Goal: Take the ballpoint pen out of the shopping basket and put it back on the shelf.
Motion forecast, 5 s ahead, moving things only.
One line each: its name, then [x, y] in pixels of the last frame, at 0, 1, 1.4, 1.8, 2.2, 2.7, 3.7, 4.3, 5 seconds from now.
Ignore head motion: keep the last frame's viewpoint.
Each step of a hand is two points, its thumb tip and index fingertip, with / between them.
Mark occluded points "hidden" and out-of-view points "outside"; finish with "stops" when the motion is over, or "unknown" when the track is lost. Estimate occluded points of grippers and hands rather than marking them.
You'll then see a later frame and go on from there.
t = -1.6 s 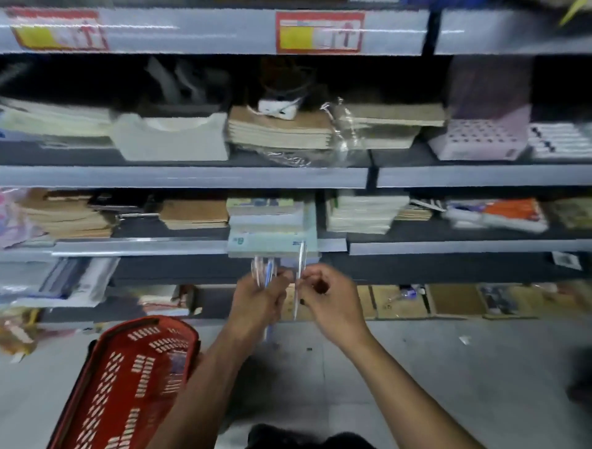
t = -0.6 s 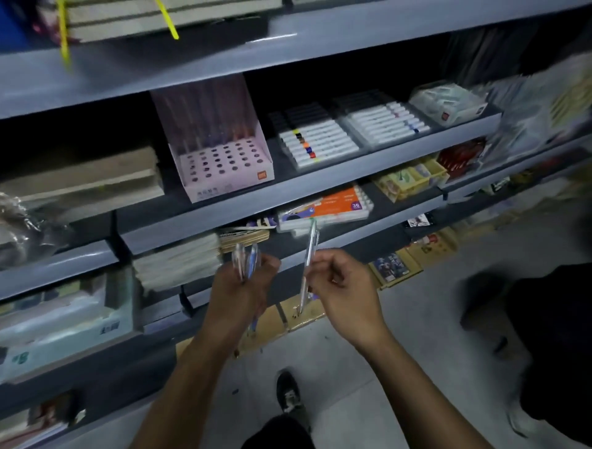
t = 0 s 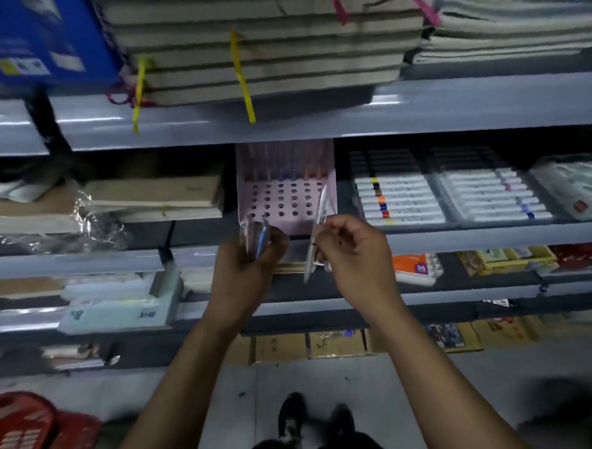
clear grey ballpoint pen: [315, 233] [272, 172] [259, 164] [251, 163] stops
bunch of ballpoint pens: [254, 241] [244, 240] [243, 242] [242, 244] [222, 257] [229, 261] [230, 249] [245, 235] [244, 236]
clear grey ballpoint pen: hidden hidden hidden hidden hidden hidden [244, 237] [274, 172] [264, 165]
left hand: [281, 236]/[283, 256] [245, 239]/[251, 224] [241, 243]/[249, 218] [242, 246]/[248, 218] [243, 233]/[242, 246] [226, 220]/[246, 232] [231, 218]/[254, 229] [251, 233]/[253, 235] [248, 237]/[253, 235]
right hand: [316, 231]/[314, 231] [281, 166]/[276, 177] [272, 168]/[269, 182] [253, 170]/[254, 177] [259, 177]/[263, 179] [247, 241]/[248, 240] [252, 243]/[253, 246] [277, 171]/[277, 182] [265, 175]/[272, 191]

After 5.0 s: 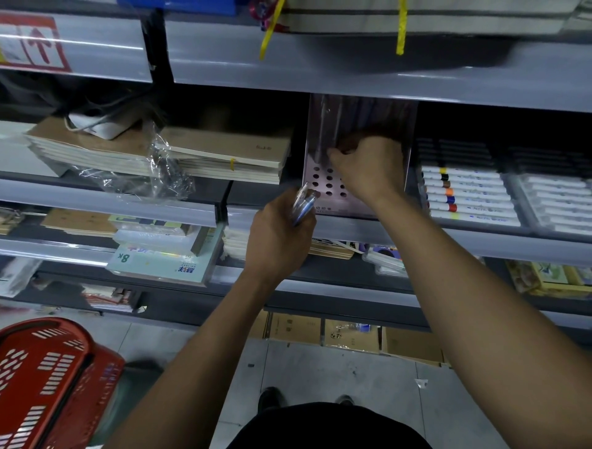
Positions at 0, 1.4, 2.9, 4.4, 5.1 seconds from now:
bunch of ballpoint pens: [302, 206] [299, 220] [308, 201] [311, 195] [317, 215]
blue ballpoint pen: hidden [315, 218] [352, 137] stops
blue ballpoint pen: hidden hidden hidden [365, 175] [371, 137]
left hand: [306, 207]/[310, 206] [300, 183]/[321, 204] [316, 198]/[317, 203] [319, 197]/[324, 204] [314, 222]/[326, 189]
right hand: [330, 146]/[335, 164] [316, 211]/[318, 211] [350, 142]/[352, 159] [362, 172]/[362, 168] [382, 137]/[385, 151]

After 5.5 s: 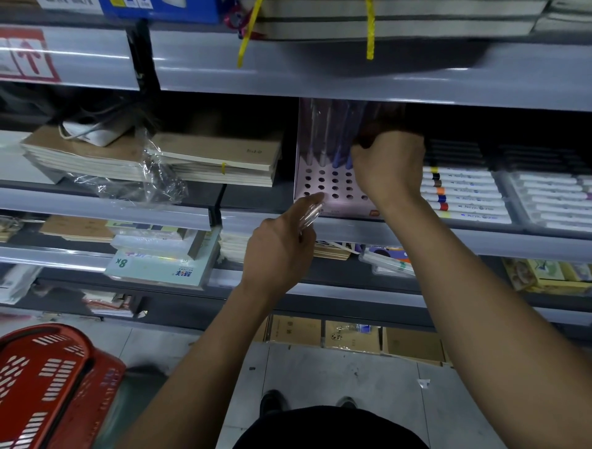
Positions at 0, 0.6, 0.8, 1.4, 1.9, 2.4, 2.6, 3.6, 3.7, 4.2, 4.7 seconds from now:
pink ballpoint pen: hidden hidden hidden [321, 220] [336, 213] [384, 155] [390, 141] [375, 137] stops
pink ballpoint pen: hidden hidden hidden [298, 221] [308, 207] [320, 203] [321, 208] [314, 200] [309, 216] [324, 211] [347, 197]
left hand: [305, 221]/[317, 188] [314, 206]/[309, 205] [309, 194]/[323, 200] [307, 197]/[325, 193] [320, 195]/[337, 183] [317, 207]/[334, 205] [317, 212]/[330, 196] [322, 204]/[321, 206] [305, 191]/[310, 204] [315, 203]/[326, 196] [325, 201]/[337, 197]
right hand: [360, 139]/[359, 154] [359, 159]/[350, 159] [341, 186]/[334, 186] [321, 219]/[331, 192] [331, 211]/[330, 201] [384, 156]/[383, 157] [394, 139]/[399, 156] [376, 144]/[382, 167] [376, 152]/[371, 162] [326, 194]/[331, 189] [352, 182]/[353, 185]

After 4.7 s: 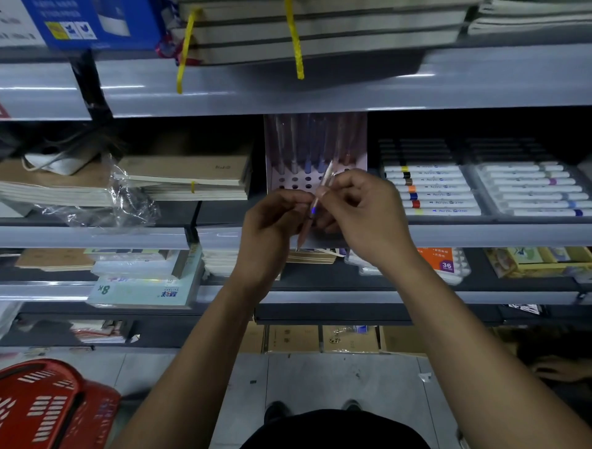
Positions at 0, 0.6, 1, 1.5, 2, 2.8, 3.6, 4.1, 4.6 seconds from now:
pink ballpoint pen: [315, 206] [363, 143] [354, 145] [351, 146] [354, 145] [354, 145] hidden hidden hidden
left hand: [297, 211]/[309, 205] [302, 223]/[309, 208] [301, 225]/[309, 206] [300, 225]/[309, 205] [302, 226]/[309, 205] [251, 295]/[252, 283] outside outside outside
right hand: [321, 190]/[322, 192] [371, 148]/[382, 167] [372, 148]/[378, 165] [366, 148]/[367, 164] [358, 149]/[364, 167] [288, 276]/[288, 271] outside/[109, 436] outside outside

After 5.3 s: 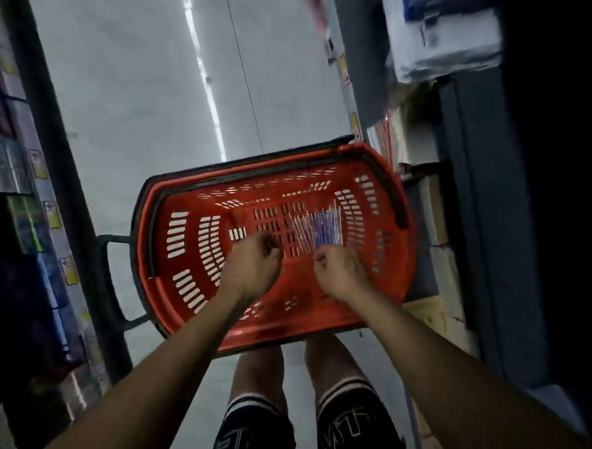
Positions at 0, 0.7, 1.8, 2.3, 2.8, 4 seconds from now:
left hand: [274, 247]/[280, 249] [275, 242]/[281, 246] [260, 245]/[267, 243] [262, 227]/[268, 228] [275, 228]/[283, 235] [282, 229]/[288, 231]
right hand: [316, 261]/[313, 262] [306, 237]/[305, 242] [286, 249]/[286, 252] [301, 234]/[304, 239] [277, 250]/[277, 254] [281, 240]/[281, 246]

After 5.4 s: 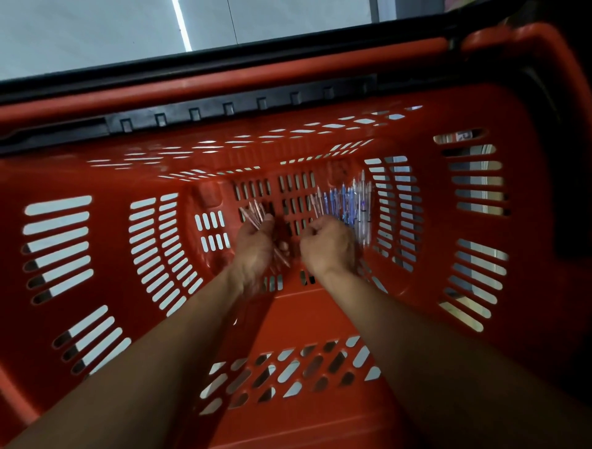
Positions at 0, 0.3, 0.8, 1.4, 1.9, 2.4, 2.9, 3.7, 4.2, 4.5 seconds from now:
bunch of pink and blue pens: [264, 230] [261, 225] [268, 226] [270, 225] [274, 224] [275, 230] [277, 222] [279, 231] [271, 232] [275, 244]
blue ballpoint pen: hidden hidden hidden hidden hidden [339, 215] [296, 244] hidden hidden hidden
clear ballpoint pen: hidden hidden hidden hidden hidden hidden hidden hidden [362, 209] [356, 244]
left hand: [268, 217]/[280, 224] [274, 217]/[285, 226] [281, 216]/[290, 227] [282, 215]/[292, 225] [286, 210]/[292, 229] [293, 208]/[295, 228] [291, 194]/[307, 221] [299, 212]/[309, 233] [307, 215]/[299, 230] [318, 222]/[313, 255]
right hand: [310, 225]/[306, 228] [329, 221]/[337, 224] [328, 215]/[337, 223] [334, 213]/[340, 225] [309, 224]/[304, 226] [328, 208]/[331, 216] [297, 227]/[301, 235] [362, 220]/[367, 218] [354, 214]/[355, 223] [352, 238]/[359, 243]

